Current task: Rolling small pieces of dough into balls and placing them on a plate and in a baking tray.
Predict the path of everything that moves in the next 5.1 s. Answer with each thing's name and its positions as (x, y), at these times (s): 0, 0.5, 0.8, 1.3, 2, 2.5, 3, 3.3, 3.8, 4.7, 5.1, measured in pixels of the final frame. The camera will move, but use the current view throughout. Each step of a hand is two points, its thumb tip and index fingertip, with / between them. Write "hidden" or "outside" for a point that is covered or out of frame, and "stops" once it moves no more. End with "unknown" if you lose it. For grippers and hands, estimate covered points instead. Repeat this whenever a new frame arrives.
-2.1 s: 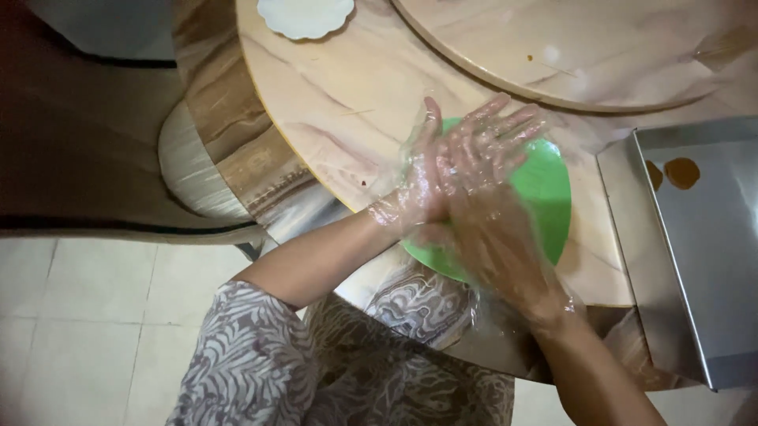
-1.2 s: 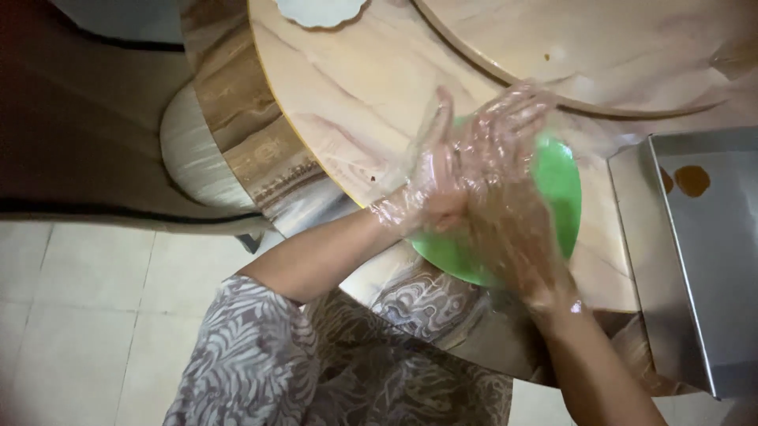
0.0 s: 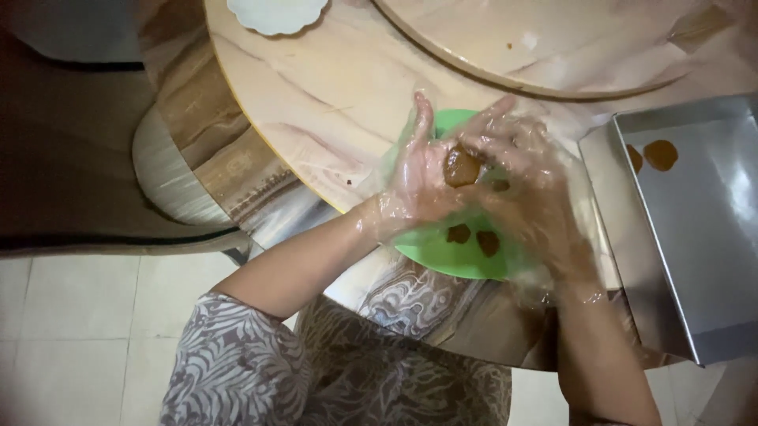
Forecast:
brown dough piece: (462, 166) (440, 174) (447, 168) (449, 178) (452, 180) (445, 160) (445, 169) (441, 169) (451, 172) stops
left hand: (409, 88)/(514, 97) (405, 89)/(507, 83) (410, 87)/(508, 88) (417, 93)/(510, 98) (414, 99)/(509, 100) (402, 84)/(502, 77) (411, 92)/(501, 96) (402, 85)/(501, 84) (420, 96)/(510, 101) (410, 97)/(500, 103) (410, 102)/(507, 102)
right hand: (446, 191)/(466, 139) (451, 184)/(444, 171) (459, 173)/(456, 166) (458, 158)/(464, 150) (443, 159)/(458, 134) (439, 173)/(449, 137) (437, 170)/(446, 147) (450, 171)/(456, 130) (437, 176)/(446, 138) (446, 167)/(455, 141) (438, 160)/(451, 129)

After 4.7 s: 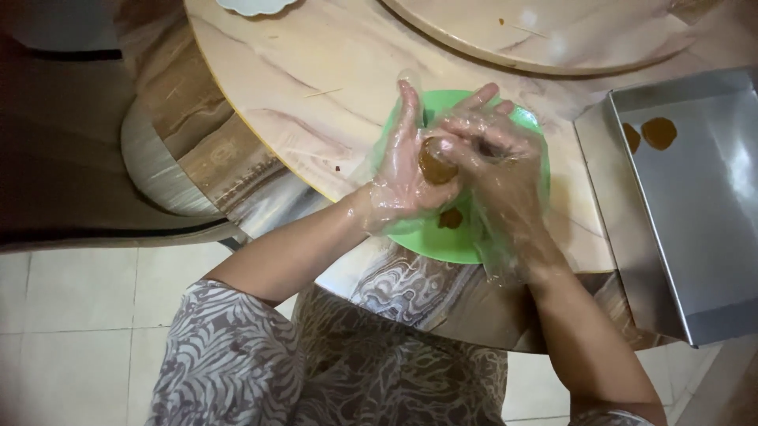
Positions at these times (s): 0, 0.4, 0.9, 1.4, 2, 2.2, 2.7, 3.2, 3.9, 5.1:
brown dough piece: (438, 160) (440, 157) (437, 155) (436, 149) (439, 160) (441, 170) (441, 170) (436, 157) (434, 161) (423, 141)
left hand: (397, 80)/(490, 85) (397, 85)/(497, 84) (399, 74)/(499, 85) (398, 73)/(496, 81) (404, 77)/(498, 81) (409, 83)/(497, 93) (406, 75)/(498, 89) (388, 60)/(503, 74) (399, 67)/(504, 72) (378, 66)/(486, 61)
right hand: (433, 153)/(442, 125) (424, 145)/(438, 112) (429, 169)/(440, 114) (435, 167)/(442, 115) (434, 152)/(439, 120) (440, 147)/(436, 128) (431, 140)/(436, 126) (421, 175)/(425, 138) (425, 195)/(427, 137) (427, 197)/(418, 140)

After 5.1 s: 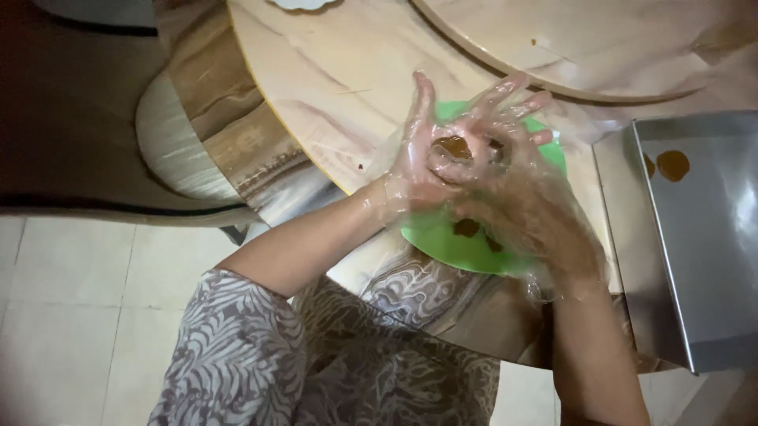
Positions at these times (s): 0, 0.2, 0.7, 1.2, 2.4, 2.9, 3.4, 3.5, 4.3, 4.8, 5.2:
brown dough piece: (451, 151) (451, 155) (451, 159) (458, 174) (455, 169) (469, 167) (459, 157) (457, 155) (444, 141) (431, 135) (430, 131)
left hand: (414, 75)/(520, 81) (414, 73)/(522, 80) (418, 81)/(522, 89) (425, 78)/(533, 88) (431, 74)/(534, 103) (442, 81)/(539, 95) (421, 61)/(519, 63) (414, 58)/(503, 56) (408, 55)/(508, 52) (390, 52)/(494, 43) (389, 59)/(480, 46)
right hand: (449, 206)/(452, 150) (457, 195)/(433, 206) (454, 195)/(454, 132) (458, 160)/(471, 127) (443, 196)/(457, 142) (459, 178)/(481, 130) (413, 207)/(441, 124) (404, 227)/(419, 132) (450, 168)/(463, 104) (415, 208)/(434, 141) (408, 201)/(423, 146)

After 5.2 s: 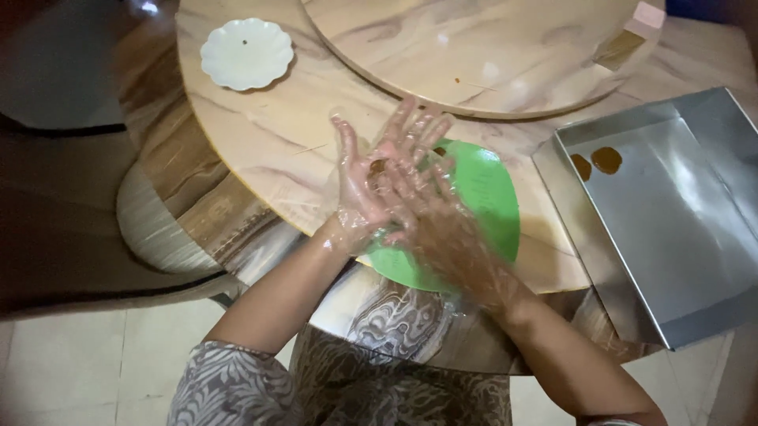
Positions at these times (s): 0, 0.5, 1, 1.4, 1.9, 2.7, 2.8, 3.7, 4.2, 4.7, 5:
brown dough piece: (383, 175) (395, 189) (407, 202) (408, 203) (408, 209) (419, 216) (423, 211) (407, 211) (388, 198) (391, 189) (385, 191)
left hand: (335, 121)/(411, 96) (348, 134)/(424, 110) (361, 132)/(438, 119) (373, 132)/(450, 128) (370, 134)/(449, 132) (381, 137)/(453, 139) (382, 135)/(458, 136) (370, 132)/(456, 128) (340, 123)/(430, 106) (339, 121)/(423, 104) (335, 117)/(422, 101)
right hand: (375, 241)/(378, 189) (368, 240)/(357, 201) (427, 193)/(419, 173) (429, 222)/(401, 186) (425, 209)/(403, 183) (409, 212)/(415, 199) (420, 199)/(427, 195) (396, 220)/(412, 204) (396, 255)/(382, 190) (422, 222)/(402, 208) (397, 250)/(373, 187)

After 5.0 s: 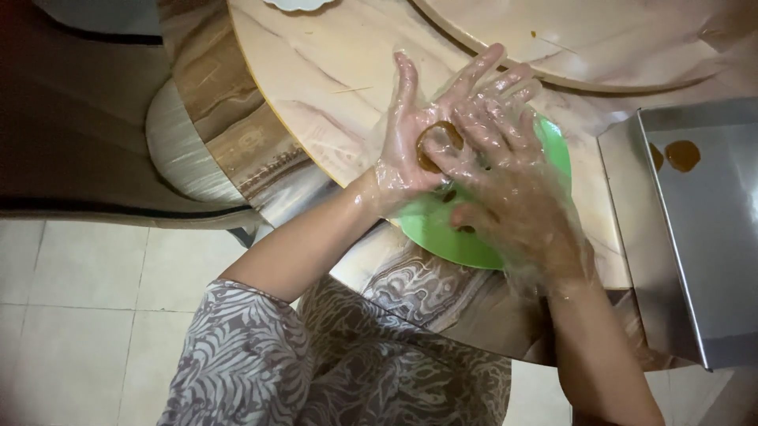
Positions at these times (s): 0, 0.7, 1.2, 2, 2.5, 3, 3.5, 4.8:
brown dough piece: (439, 147) (447, 144) (435, 150) (427, 142) (436, 173) (432, 153) (428, 133) (446, 162)
left hand: (399, 51)/(500, 49) (401, 55)/(499, 49) (393, 57)/(500, 46) (378, 56)/(474, 41) (421, 74)/(515, 79) (451, 84)/(531, 100) (400, 61)/(489, 51) (425, 75)/(512, 82)
right hand: (441, 212)/(428, 139) (437, 194)/(422, 135) (455, 197)/(447, 121) (425, 190)/(429, 127) (456, 165)/(436, 141) (487, 148)/(505, 134) (400, 201)/(427, 146) (482, 151)/(476, 124)

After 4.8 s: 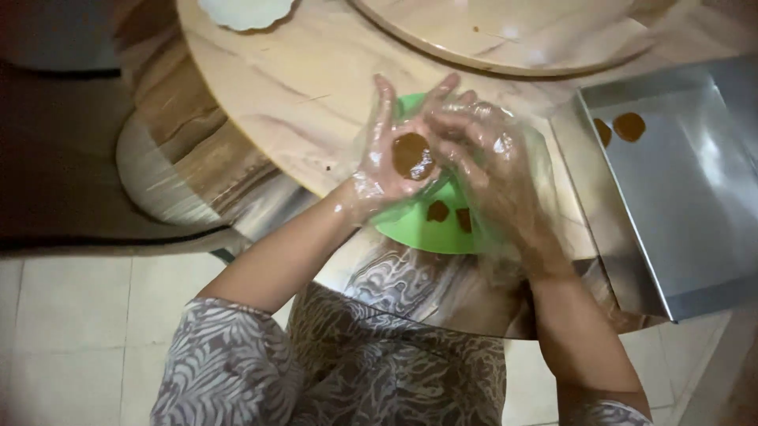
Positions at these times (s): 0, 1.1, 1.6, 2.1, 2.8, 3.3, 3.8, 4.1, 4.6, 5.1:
brown dough piece: (412, 156) (448, 128) (423, 131) (402, 133) (417, 146) (408, 148) (430, 171) (432, 176) (437, 176) (426, 166)
left hand: (381, 77)/(462, 75) (385, 92)/(453, 80) (361, 73)/(445, 60) (348, 65)/(432, 44) (367, 76)/(444, 65) (366, 75)/(442, 75) (405, 89)/(445, 146) (414, 97)/(472, 143) (415, 98)/(484, 141) (391, 90)/(425, 166)
right hand: (439, 140)/(431, 115) (455, 120)/(453, 135) (389, 205)/(391, 155) (525, 128)/(504, 158) (455, 118)/(451, 110) (428, 166)/(407, 118) (423, 171)/(427, 135) (419, 166)/(423, 150) (433, 153)/(432, 145) (419, 180)/(421, 128)

